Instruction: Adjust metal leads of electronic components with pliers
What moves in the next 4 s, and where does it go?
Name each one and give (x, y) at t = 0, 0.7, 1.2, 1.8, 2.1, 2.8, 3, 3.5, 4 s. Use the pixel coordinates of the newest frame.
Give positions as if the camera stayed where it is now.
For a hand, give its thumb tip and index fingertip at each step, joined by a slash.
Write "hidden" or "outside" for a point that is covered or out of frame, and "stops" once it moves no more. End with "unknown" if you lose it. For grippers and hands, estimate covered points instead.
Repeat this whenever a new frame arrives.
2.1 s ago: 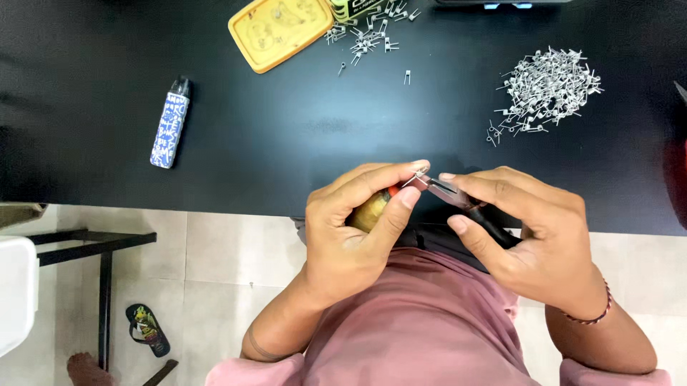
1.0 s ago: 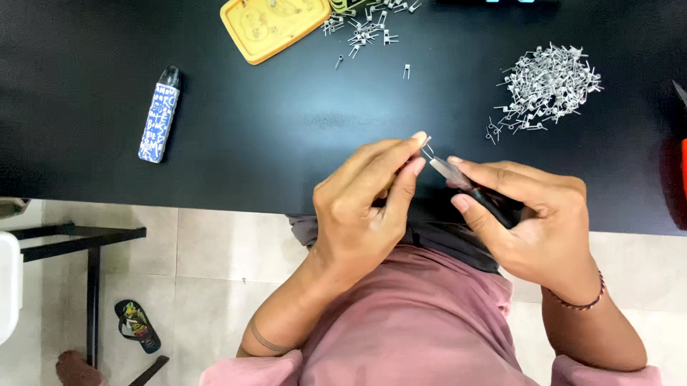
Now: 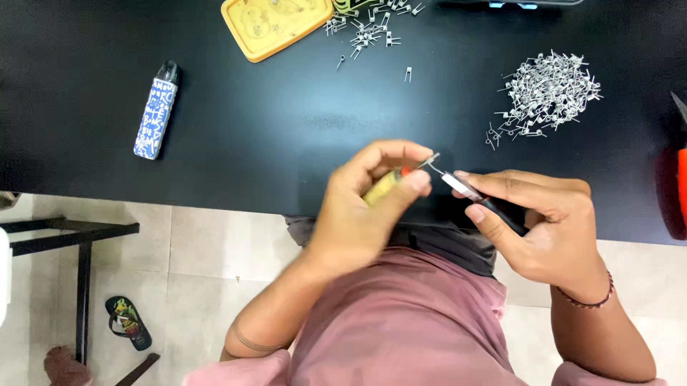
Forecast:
black-handled flat-nose pliers: (479, 198) (486, 202) (486, 203) (483, 210) (481, 210) (474, 214) (497, 233) (502, 239) (497, 232)
wooden-handled rod tool with orange collar: (389, 183) (411, 189) (400, 192) (410, 204) (395, 206) (401, 211) hidden hidden hidden
small wire coil with two leads: (429, 161) (446, 168) (445, 171) (446, 185) (442, 187) (433, 182) (439, 197) (443, 223) (435, 225)
left hand: (423, 176)/(426, 157) (434, 177)/(438, 165) (436, 187)/(431, 152) (425, 194)/(444, 182) (425, 187)/(452, 178) (417, 176)/(425, 172) (415, 198)/(430, 186) (434, 222)/(433, 209) (429, 226)/(422, 219)
right hand: (468, 205)/(461, 178) (474, 209)/(470, 181) (474, 207)/(467, 182) (471, 216)/(466, 191) (467, 215)/(462, 189) (460, 222)/(461, 193) (482, 237)/(490, 203) (481, 230)/(497, 207) (476, 222)/(484, 200)

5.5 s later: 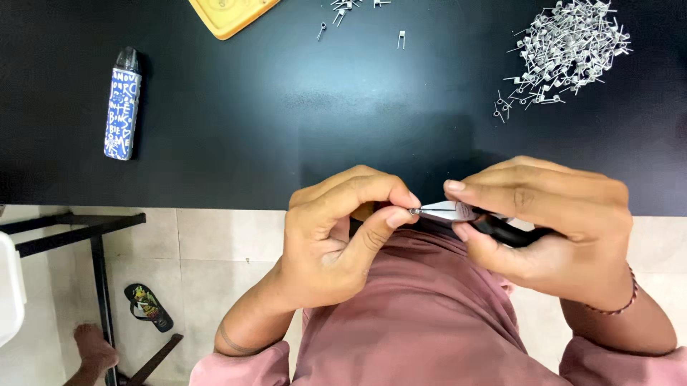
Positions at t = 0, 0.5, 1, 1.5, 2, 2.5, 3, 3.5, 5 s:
black-handled flat-nose pliers: (476, 216) (472, 217) (484, 222) (487, 191) (473, 162) (478, 173) (476, 217) (456, 221) (454, 220)
wooden-handled rod tool with orange collar: (365, 211) (363, 211) (362, 211) (360, 210) (375, 202) (383, 207) (350, 203) (354, 208) (353, 201)
small wire coil with two leads: (414, 211) (413, 212) (413, 217) (417, 181) (432, 181) (441, 197) (402, 191) (412, 203) (424, 193)
left hand: (402, 207)/(411, 204) (404, 207)/(410, 202) (402, 208)/(407, 209) (405, 183)/(409, 176) (422, 187)/(423, 168) (430, 192)/(436, 191) (390, 186)/(397, 185) (404, 198)/(408, 193) (409, 187)/(419, 182)
right hand: (451, 212)/(453, 191) (453, 211)/(461, 188) (466, 216)/(474, 193) (473, 200)/(462, 170) (438, 180)/(448, 164) (450, 195)/(448, 180) (460, 216)/(467, 190) (447, 216)/(449, 198) (446, 210)/(456, 195)

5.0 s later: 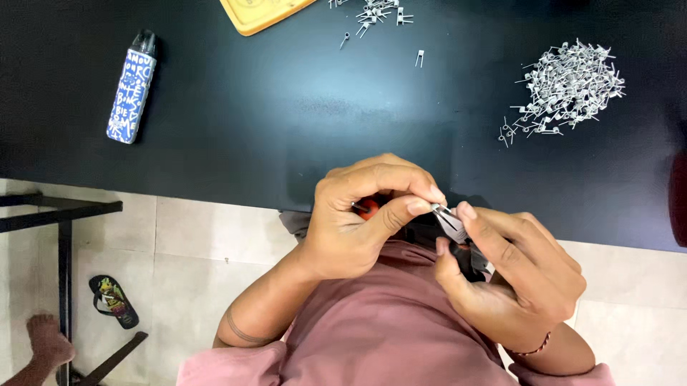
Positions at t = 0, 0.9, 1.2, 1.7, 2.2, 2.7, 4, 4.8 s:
black-handled flat-nose pliers: (459, 236) (463, 234) (460, 241) (458, 241) (465, 235) (539, 217) (566, 193) (525, 196)
wooden-handled rod tool with orange collar: (368, 208) (373, 204) (368, 203) (370, 203) (377, 204) (349, 181) (450, 211) (422, 188)
small wire coil with two leads: (436, 207) (442, 205) (438, 202) (440, 204) (448, 205) (366, 53) hidden hidden
small wire coil with two leads: hidden hidden hidden hidden hidden hidden (508, 186) (463, 159)
left hand: (426, 200)/(435, 196) (432, 196)/(441, 194) (423, 195)/(435, 192) (427, 196)/(438, 192) (434, 198)/(447, 196) (370, 123)/(339, 60) (476, 208)/(499, 177) (458, 179)/(469, 153)
right hand: (451, 226)/(465, 212) (450, 227)/(471, 211) (447, 237)/(470, 219) (443, 235)/(467, 218) (449, 226)/(475, 211) (511, 215)/(555, 191) (500, 190)/(520, 189) (512, 210)/(503, 169)

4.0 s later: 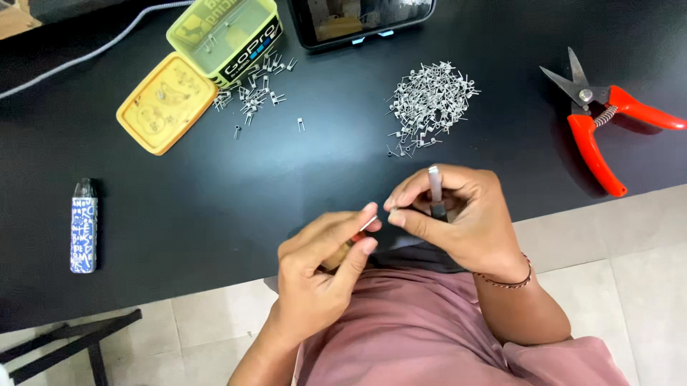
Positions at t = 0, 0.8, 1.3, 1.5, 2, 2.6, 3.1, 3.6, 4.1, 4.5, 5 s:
black-handled flat-nose pliers: (437, 200) (400, 216) (371, 225) (370, 222) (376, 220) (381, 221) (385, 222) (386, 226) (381, 228) (378, 232) (386, 246)
wooden-handled rod tool with orange collar: (342, 250) (308, 241) (291, 251) (290, 251) (298, 228) (300, 233) (304, 237) (315, 258) (299, 254) (294, 255) hidden
small wire coil with two leads: (391, 210) (333, 206) (327, 211) (323, 201) (321, 196) (330, 200) (336, 204) (342, 214) (338, 219) (336, 223) (318, 240)
left hand: (368, 239)/(369, 209) (336, 223)/(335, 200) (320, 230)/(318, 209) (309, 216)/(305, 200) (299, 212)/(303, 205) (328, 218)/(314, 195) (334, 223)/(320, 199) (319, 236)/(335, 218) (319, 230)/(339, 217) (319, 232)/(335, 224) (307, 238)/(306, 233)
right hand: (387, 215)/(401, 209) (393, 232)/(378, 198) (360, 233)/(351, 211) (364, 227)/(353, 206) (369, 228)/(361, 207) (373, 227)/(360, 207) (374, 228)/(364, 208) (376, 233)/(368, 216) (370, 238)/(359, 215) (367, 239)/(356, 220) (377, 249)/(366, 221)

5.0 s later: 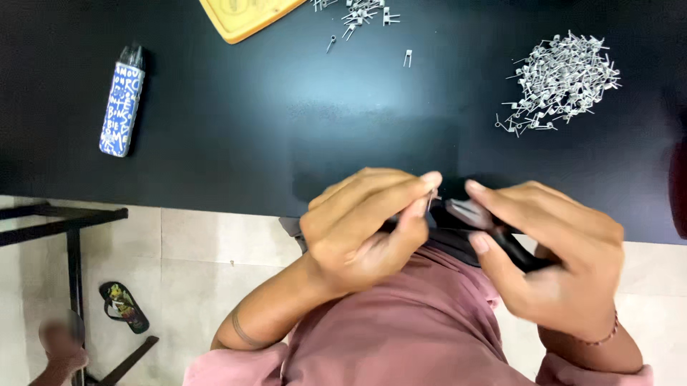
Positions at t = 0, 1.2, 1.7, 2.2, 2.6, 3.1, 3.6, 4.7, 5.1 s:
black-handled flat-nose pliers: (487, 223) (501, 227) (497, 232) (492, 233) (483, 239) (506, 255) (502, 256) (502, 224) (485, 226)
small wire coil with two leads: (434, 194) (428, 217) (432, 219) (431, 220) (425, 221) (432, 244) (432, 254) (420, 208) (428, 216)
left hand: (416, 189)/(424, 182) (417, 218)/(427, 205) (421, 218)/(434, 207) (422, 216)/(435, 209) (424, 226)/(424, 208) (423, 244)/(424, 232) (431, 256)/(424, 255) (411, 206)/(415, 201) (419, 212)/(425, 207)
right hand: (473, 224)/(471, 189) (485, 219)/(489, 196) (475, 224)/(479, 199) (475, 223)/(475, 205) (465, 231)/(470, 210) (484, 242)/(492, 219) (480, 248)/(494, 226) (480, 217)/(484, 195) (463, 224)/(464, 202)

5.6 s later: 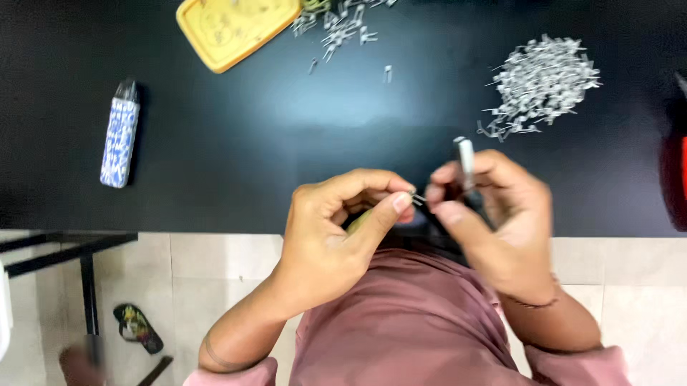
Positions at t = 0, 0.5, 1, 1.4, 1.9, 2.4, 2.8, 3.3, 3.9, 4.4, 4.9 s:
black-handled flat-nose pliers: (470, 189) (478, 192) (474, 242) (457, 237) (470, 239) (459, 235) (462, 236) (459, 241) (457, 220) (440, 193) (440, 193)
wooden-handled rod tool with orange collar: hidden (361, 228) (345, 225) (346, 222) (345, 219) (354, 222) (354, 224) (352, 223) (344, 217) (338, 220) (330, 259)
small wire coil with two leads: (415, 198) (427, 212) (397, 214) (403, 217) (406, 208) (414, 208) (419, 214) (417, 212) (405, 199) (361, 202) (361, 236)
red-handled snips: (684, 139) (684, 139) (684, 139) (684, 139) (684, 139) (684, 139) (684, 139) (684, 139) (684, 139) (684, 139) outside
left hand: (405, 200)/(410, 196) (417, 211)/(420, 207) (387, 206)/(391, 207) (395, 210)/(397, 211) (397, 204)/(400, 202) (403, 204)/(406, 203) (408, 210)/(412, 205) (408, 210)/(409, 204) (394, 200)/(397, 194) (352, 203)/(351, 200) (352, 240)/(344, 235)
right hand: (437, 199)/(439, 181) (435, 206)/(438, 196) (451, 249)/(447, 210) (449, 226)/(448, 212) (466, 229)/(460, 213) (452, 225)/(451, 209) (454, 222)/(459, 211) (451, 225)/(454, 216) (449, 220)/(459, 192) (600, 166)/(685, 118) outside

